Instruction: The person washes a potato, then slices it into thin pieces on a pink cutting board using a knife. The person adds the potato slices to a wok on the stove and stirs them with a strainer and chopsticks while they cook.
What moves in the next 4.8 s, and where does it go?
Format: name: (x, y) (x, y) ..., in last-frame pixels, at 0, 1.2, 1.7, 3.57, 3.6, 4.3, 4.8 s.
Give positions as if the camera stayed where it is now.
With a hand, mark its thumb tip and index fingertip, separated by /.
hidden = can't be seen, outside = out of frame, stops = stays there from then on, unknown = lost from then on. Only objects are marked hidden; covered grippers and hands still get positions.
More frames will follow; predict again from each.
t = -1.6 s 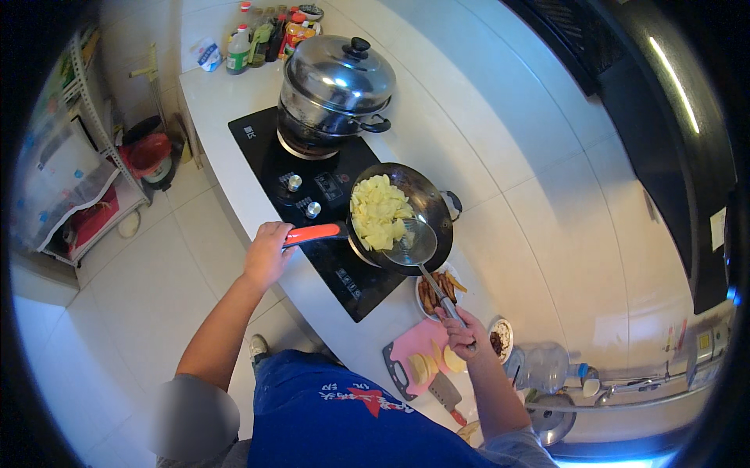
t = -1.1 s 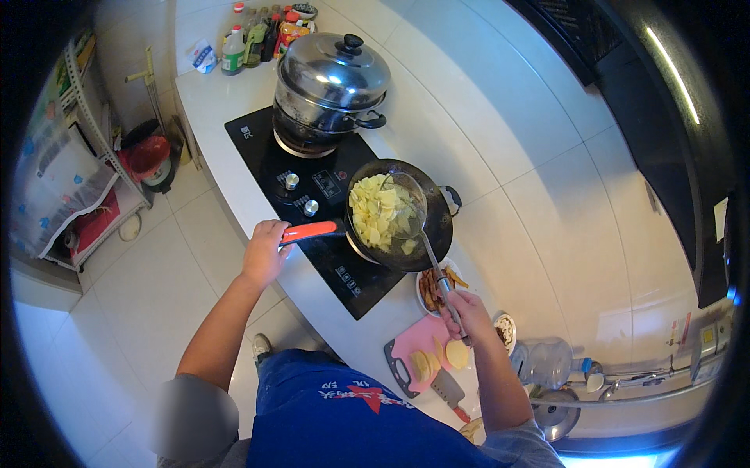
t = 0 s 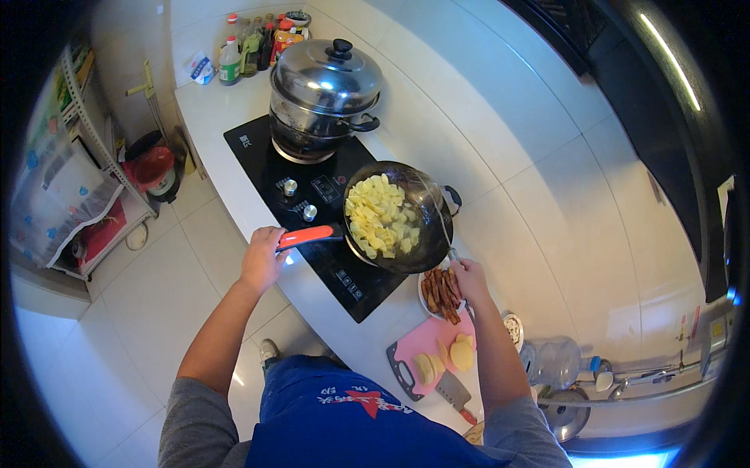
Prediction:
metal wire strainer: (446, 234) (412, 262) (451, 228) (400, 255) (397, 254) (451, 233) (432, 211)
right hand: (451, 263)/(450, 272) (456, 320)/(459, 321) (471, 282)/(469, 280) (433, 314)/(421, 317) (427, 314)/(417, 318) (469, 291)/(465, 290) (460, 253)/(461, 253)

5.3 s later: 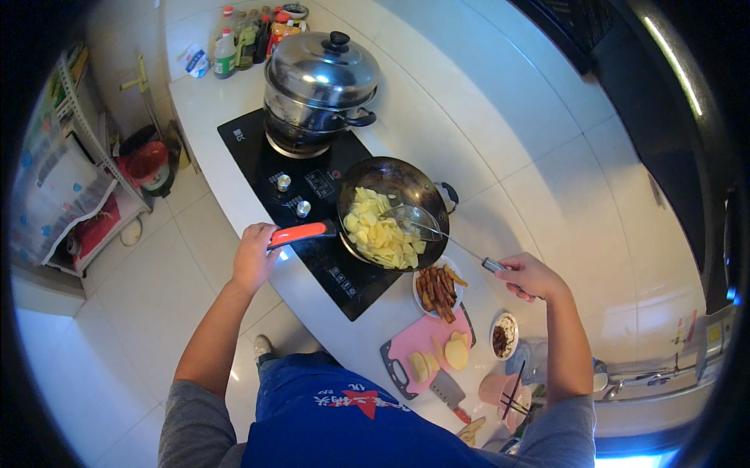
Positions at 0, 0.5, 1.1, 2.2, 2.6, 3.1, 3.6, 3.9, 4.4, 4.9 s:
metal wire strainer: (443, 235) (412, 262) (427, 229) (441, 240) (433, 248) (394, 251) (433, 231) (446, 224) (427, 252) (415, 262)
right hand: (499, 275)/(502, 284) (472, 316)/(473, 322) (462, 291)/(458, 288) (486, 273)/(472, 282) (483, 301)/(465, 307) (422, 312)/(420, 313) (453, 296)/(451, 288) (462, 279)/(461, 277) (454, 297)/(439, 301) (444, 309)/(424, 312)

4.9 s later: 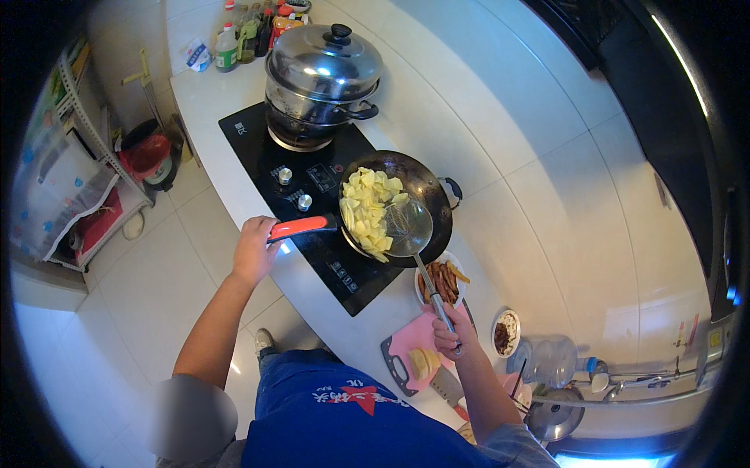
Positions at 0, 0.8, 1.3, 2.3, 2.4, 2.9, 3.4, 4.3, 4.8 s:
metal wire strainer: (417, 257) (387, 242) (402, 248) (427, 252) (421, 254) (417, 245) (386, 240) (453, 214) (439, 222)
right hand: (445, 305)/(425, 308) (407, 304)/(395, 305) (424, 315)/(426, 309) (438, 303)/(426, 306) (432, 305)/(420, 308) (444, 303)/(423, 304) (404, 301)/(395, 302) (465, 259)/(462, 261) (459, 264)/(450, 270)

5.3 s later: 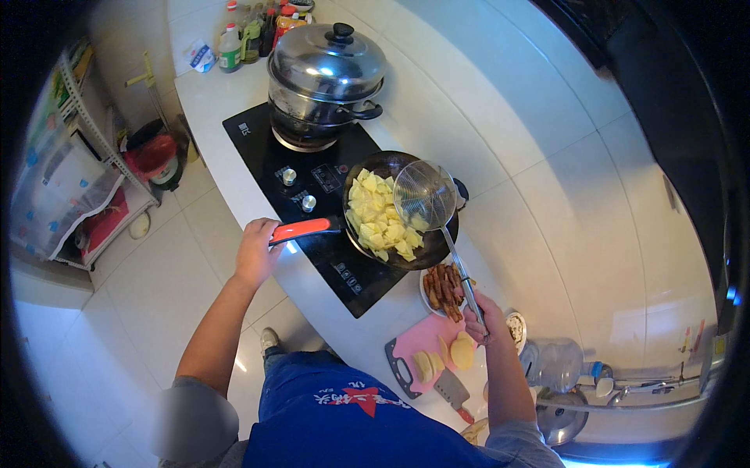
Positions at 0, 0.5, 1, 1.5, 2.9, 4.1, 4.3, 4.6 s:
metal wire strainer: (445, 232) (451, 244) (451, 253) (445, 267) (390, 256) (387, 235) (376, 226) (367, 222)
pair of dark chopsticks: hidden hidden hidden hidden (524, 377) (488, 310) (486, 283) (464, 262)
left hand: (282, 245)/(280, 227) (285, 249)/(280, 218) (281, 237)/(280, 219) (326, 261)/(327, 249) (357, 309)/(360, 303) (347, 301)/(350, 297) (334, 297)/(338, 293) (323, 294)/(332, 289)
right hand: (477, 290)/(459, 292) (481, 308)/(457, 307) (482, 318)/(459, 317) (465, 334)/(446, 334) (511, 392)/(515, 389) (502, 301)/(484, 294) (494, 269)/(482, 264) (477, 256)/(470, 254)

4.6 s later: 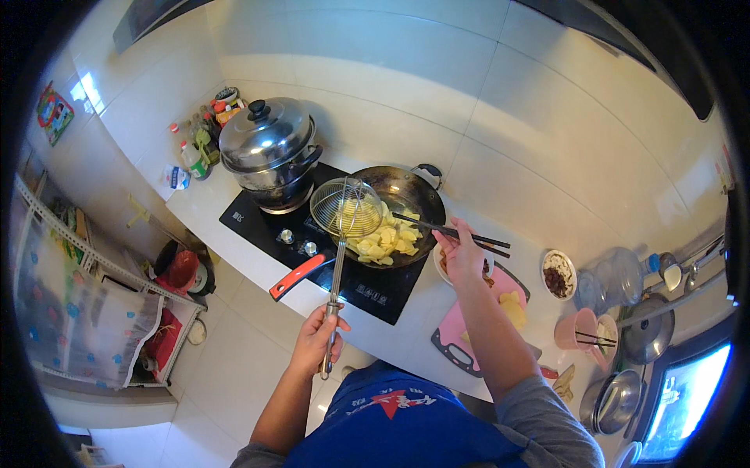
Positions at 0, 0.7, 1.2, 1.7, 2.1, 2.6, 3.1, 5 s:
metal wire strainer: (342, 242) (342, 241) (334, 240) (418, 243) (498, 284) (522, 304) (497, 292) (464, 296)
pair of dark chopsticks: (452, 232) (443, 234) (455, 238) (504, 276) (583, 355) (578, 362) (560, 359) (429, 217)
left hand: (332, 313)/(342, 307) (333, 312)/(343, 307) (324, 310)/(334, 306) (372, 311)/(378, 305) (436, 338)/(438, 320) (469, 343)/(469, 328) (462, 328)/(461, 318) (309, 292)/(301, 284)
right hand: (460, 221)/(454, 222) (453, 222)/(451, 228) (448, 224)/(447, 226) (522, 270)/(501, 267) (595, 348)/(583, 348) (595, 355)/(580, 359) (576, 349)/(566, 355) (443, 203)/(444, 204)

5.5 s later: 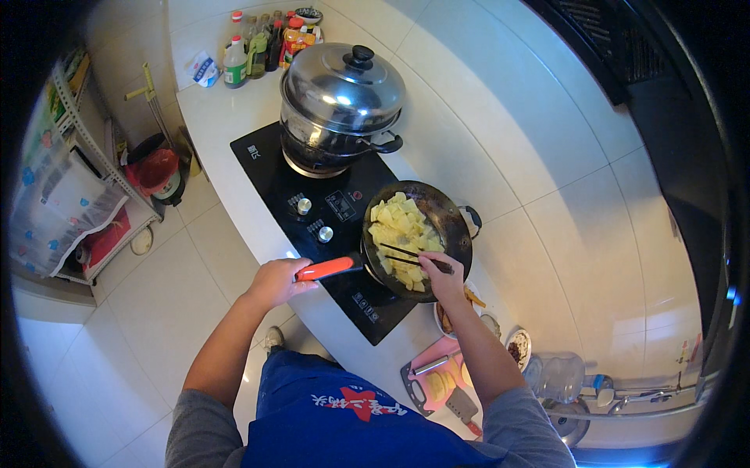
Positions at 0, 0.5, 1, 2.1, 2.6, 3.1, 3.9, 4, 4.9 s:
pair of dark chopsticks: (416, 257) (487, 249) (445, 246) (411, 218) (484, 256) (454, 259) (443, 228) (441, 232) (433, 251)
right hand: (423, 259)/(421, 256) (492, 242)/(491, 242) (468, 242)/(465, 244) (419, 207)/(418, 209) (491, 246)/(488, 248) (463, 249)/(459, 250) (462, 220)/(458, 223) (462, 224)/(458, 227) (441, 259)/(440, 253)

